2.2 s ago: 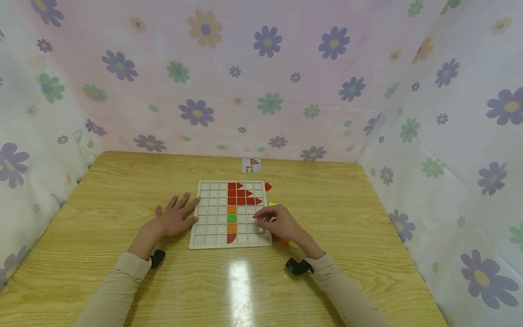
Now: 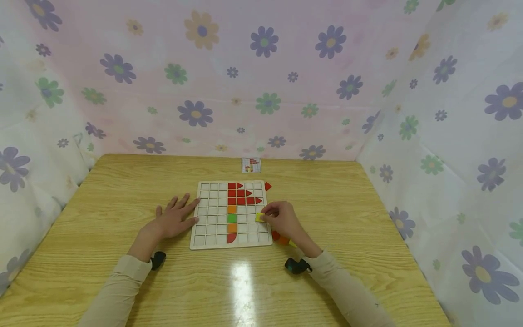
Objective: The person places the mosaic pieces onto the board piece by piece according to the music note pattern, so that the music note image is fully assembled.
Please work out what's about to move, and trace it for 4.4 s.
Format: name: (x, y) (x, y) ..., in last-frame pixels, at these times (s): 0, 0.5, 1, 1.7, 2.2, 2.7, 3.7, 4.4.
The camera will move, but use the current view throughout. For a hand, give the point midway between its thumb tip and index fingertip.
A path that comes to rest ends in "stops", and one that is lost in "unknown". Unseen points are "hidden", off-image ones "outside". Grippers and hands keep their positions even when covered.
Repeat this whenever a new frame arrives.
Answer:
yellow square tile: (260, 217) (238, 229) (227, 228) (224, 229) stops
right hand: (265, 217) (245, 229) (233, 227) (229, 227) (227, 228) (226, 228) (226, 227) (239, 214)

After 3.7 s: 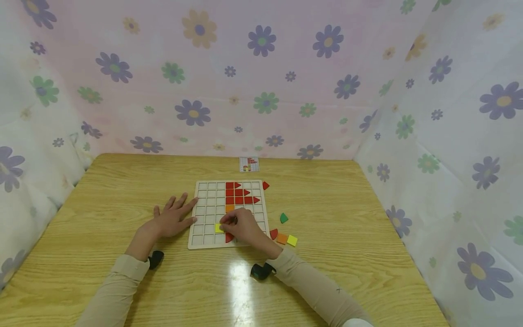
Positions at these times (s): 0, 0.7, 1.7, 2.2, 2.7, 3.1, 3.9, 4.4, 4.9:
yellow square tile: (292, 241) (292, 241) (292, 241) (289, 235) (288, 224) (290, 220) (286, 218) (270, 224) (244, 239)
red quarter-circle tile: (274, 233) (274, 233) (274, 233) (273, 229) (271, 221) stops
orange square tile: (282, 239) (282, 239) (282, 239) (279, 236) (277, 226) stops
right hand: (224, 227) (237, 213) (294, 232) (293, 236) (294, 226) (293, 221) (290, 218) (276, 225) (251, 239)

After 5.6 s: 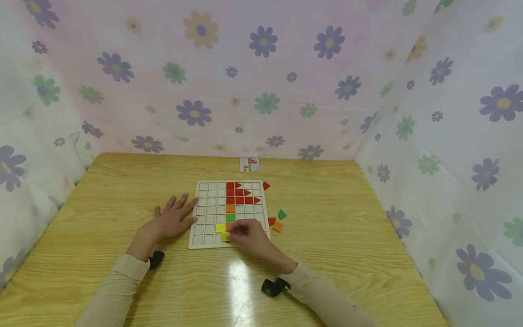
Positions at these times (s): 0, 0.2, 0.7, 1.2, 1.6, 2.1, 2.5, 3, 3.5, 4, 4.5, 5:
right hand: (231, 237) (228, 236) (226, 236) (224, 237) (225, 238) (224, 238) (223, 237) (227, 230) (229, 234) (244, 222) (271, 193) (270, 187)

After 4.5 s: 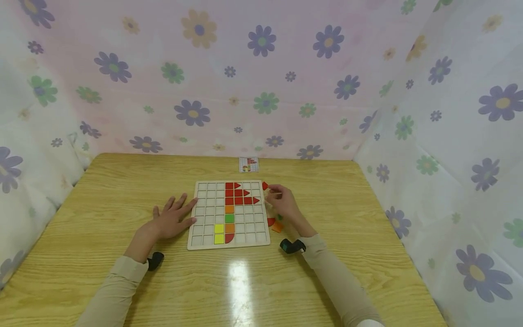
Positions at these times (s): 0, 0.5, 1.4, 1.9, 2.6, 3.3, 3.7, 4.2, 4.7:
red quarter-circle tile: (265, 185) (265, 186) (268, 188) (266, 189) (248, 202) (228, 215) (223, 214) (220, 216) (218, 218)
right hand: (270, 193) (270, 187) (270, 191) (266, 192) (249, 205) (230, 215) (226, 215) (223, 217) (222, 219)

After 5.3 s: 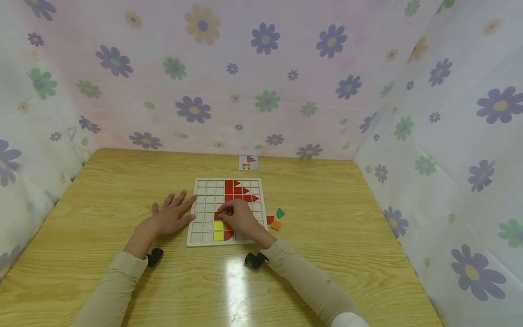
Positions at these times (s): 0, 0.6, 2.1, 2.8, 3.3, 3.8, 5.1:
red quarter-circle tile: (270, 219) (270, 219) (271, 219) (265, 211) (239, 217) (217, 216) (211, 217)
right hand: (222, 215) (227, 206) (273, 221) (265, 215) (240, 220) (220, 215) (214, 215)

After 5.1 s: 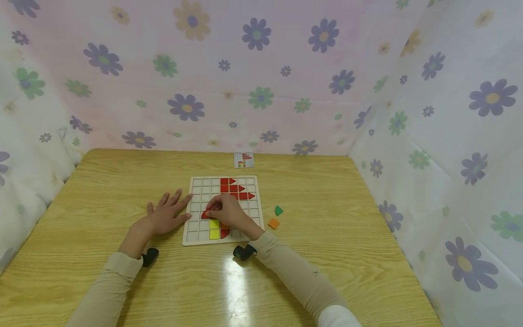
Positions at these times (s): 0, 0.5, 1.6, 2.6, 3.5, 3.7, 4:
right hand: (209, 213) (209, 213) (209, 214) (237, 212) (277, 228) (277, 228) (271, 227)

